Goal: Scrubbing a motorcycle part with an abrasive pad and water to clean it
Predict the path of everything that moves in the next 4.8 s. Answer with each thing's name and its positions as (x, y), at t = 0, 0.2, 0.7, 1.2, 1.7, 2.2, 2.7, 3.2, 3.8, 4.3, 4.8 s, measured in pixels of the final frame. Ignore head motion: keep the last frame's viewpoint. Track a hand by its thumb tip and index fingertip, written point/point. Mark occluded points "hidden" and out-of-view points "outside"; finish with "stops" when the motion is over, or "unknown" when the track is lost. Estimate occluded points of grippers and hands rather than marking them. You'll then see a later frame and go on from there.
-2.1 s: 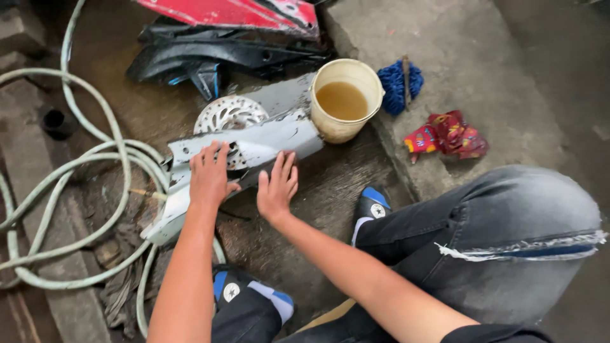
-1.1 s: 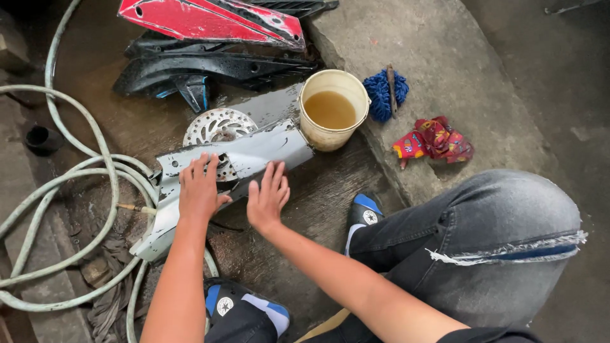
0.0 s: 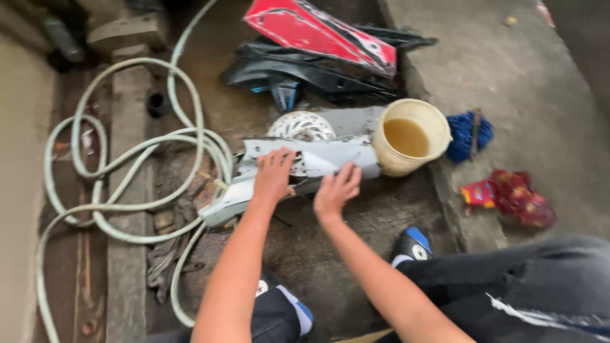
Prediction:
left hand: (290, 195)/(293, 153) (291, 190)/(295, 148) (292, 186)/(296, 146) (289, 183)/(297, 142) (289, 190)/(290, 149) (289, 189)/(285, 145) (290, 183)/(282, 144) (286, 180)/(283, 144) (284, 175)/(293, 144) (283, 177)/(293, 145) (285, 182)/(293, 145)
right hand: (328, 175)/(348, 164) (312, 178)/(333, 164) (301, 181)/(316, 160) (305, 174)/(311, 158) (311, 180)/(308, 160) (338, 151)/(344, 133) (322, 160)/(327, 138) (323, 156)/(323, 135) (323, 154)/(320, 133) stops

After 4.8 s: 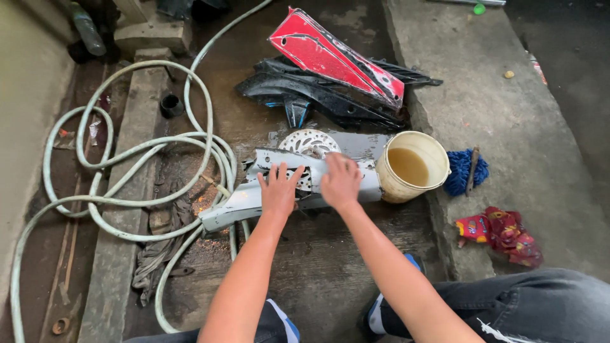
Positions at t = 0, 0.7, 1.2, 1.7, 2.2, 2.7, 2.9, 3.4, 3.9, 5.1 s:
reddish-brown abrasive pad: (335, 157) (329, 157) (327, 159) (337, 158) (334, 160) (320, 161) (345, 160) (323, 165) (337, 168) (356, 175)
right hand: (326, 175)/(325, 158) (325, 174)/(320, 156) (323, 178)/(317, 158) (330, 175)/(327, 157) (326, 179)/(322, 160) (314, 183)/(309, 163) (337, 179)/(334, 160) (317, 188)/(311, 168) (326, 187)/(324, 168) (343, 192)/(341, 172)

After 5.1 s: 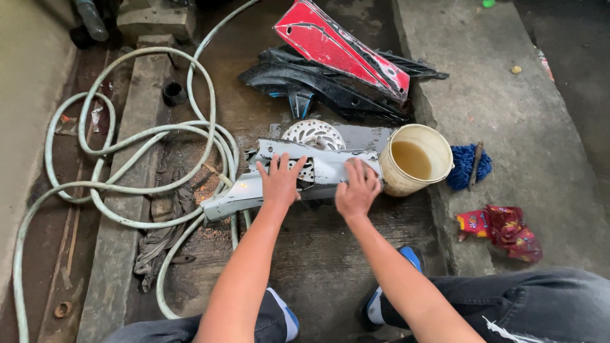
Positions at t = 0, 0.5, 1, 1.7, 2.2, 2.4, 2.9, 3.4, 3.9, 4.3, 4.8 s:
reddish-brown abrasive pad: (358, 166) (356, 169) (334, 161) (331, 159) (352, 160) (331, 156) (327, 172) (329, 177) (337, 178) (359, 180) (340, 178)
right hand: (345, 183)/(344, 163) (345, 187)/(342, 166) (327, 183)/(321, 162) (325, 180)/(321, 159) (339, 179)/(341, 157) (323, 178)/(320, 158) (319, 193)/(316, 169) (320, 201)/(314, 176) (323, 198)/(322, 176) (349, 197)/(346, 176) (330, 194)/(325, 174)

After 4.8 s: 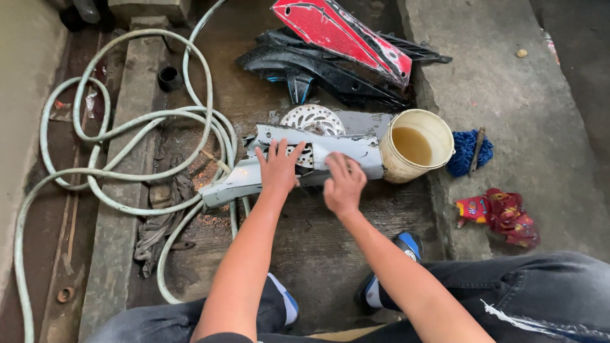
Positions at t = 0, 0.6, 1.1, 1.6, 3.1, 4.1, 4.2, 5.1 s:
reddish-brown abrasive pad: (340, 162) (327, 155) (331, 142) (342, 137) (303, 132) (273, 127) (284, 130) (285, 133)
left hand: (293, 181)/(302, 143) (289, 175)/(301, 144) (290, 178)/(302, 142) (293, 178)/(289, 142) (296, 184)/(273, 144) stops
right hand: (330, 178)/(325, 157) (321, 172)/(311, 152) (319, 158)/(319, 138) (330, 151)/(333, 133) (299, 146)/(286, 135) (270, 141)/(257, 133) (279, 145)/(267, 139) (281, 149)/(270, 139)

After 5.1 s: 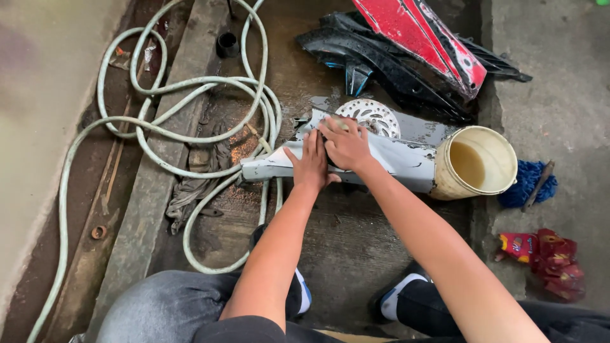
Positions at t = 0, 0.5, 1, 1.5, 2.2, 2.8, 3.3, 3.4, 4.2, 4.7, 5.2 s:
reddish-brown abrasive pad: (338, 126) (345, 125) (328, 113) (343, 121) (432, 145) (407, 125) (398, 135) (399, 136) (397, 146) (398, 151) (392, 154)
left hand: (337, 179)/(319, 133) (335, 178)/(319, 134) (338, 173)/(323, 139) (337, 176)/(321, 133) (384, 148)/(365, 111) (416, 123)/(414, 123) (405, 118)/(403, 128) (408, 118)/(406, 128) (404, 127)/(403, 135) (403, 132)/(402, 141) (397, 135)/(400, 141)
right hand: (331, 142)/(320, 128) (335, 142)/(328, 126) (317, 126)/(310, 111) (332, 137)/(327, 120) (433, 148)/(426, 131) (434, 135)/(427, 138) (422, 142)/(413, 149) (429, 136)/(421, 144) (435, 155)/(429, 160) (426, 134)/(417, 142) (446, 140)/(438, 147)

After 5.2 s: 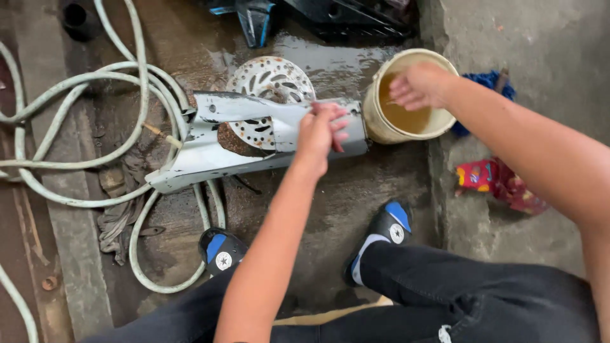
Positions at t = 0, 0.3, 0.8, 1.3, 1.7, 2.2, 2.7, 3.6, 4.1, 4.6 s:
reddish-brown abrasive pad: (330, 131) (351, 139) (302, 119) (315, 127) (373, 139) (297, 125) (332, 145) (280, 139) (308, 138) (320, 146)
left hand: (329, 106)/(338, 107) (351, 117)/(357, 118) (280, 94)/(295, 96) (309, 101)/(322, 98) (372, 117)/(375, 115) (273, 103)/(289, 100) (327, 123)/(339, 118) (261, 131)/(259, 127) (302, 118)/(306, 109) (311, 128)/(319, 121)
right hand: (400, 81)/(394, 91) (402, 93)/(397, 104) (284, 79)/(284, 88) (395, 75)/(400, 91) (401, 97)/(395, 111) (278, 87)/(277, 99) (399, 96)/(397, 108) (250, 100)/(248, 118) (356, 75)/(359, 88) (348, 86)/(344, 101)

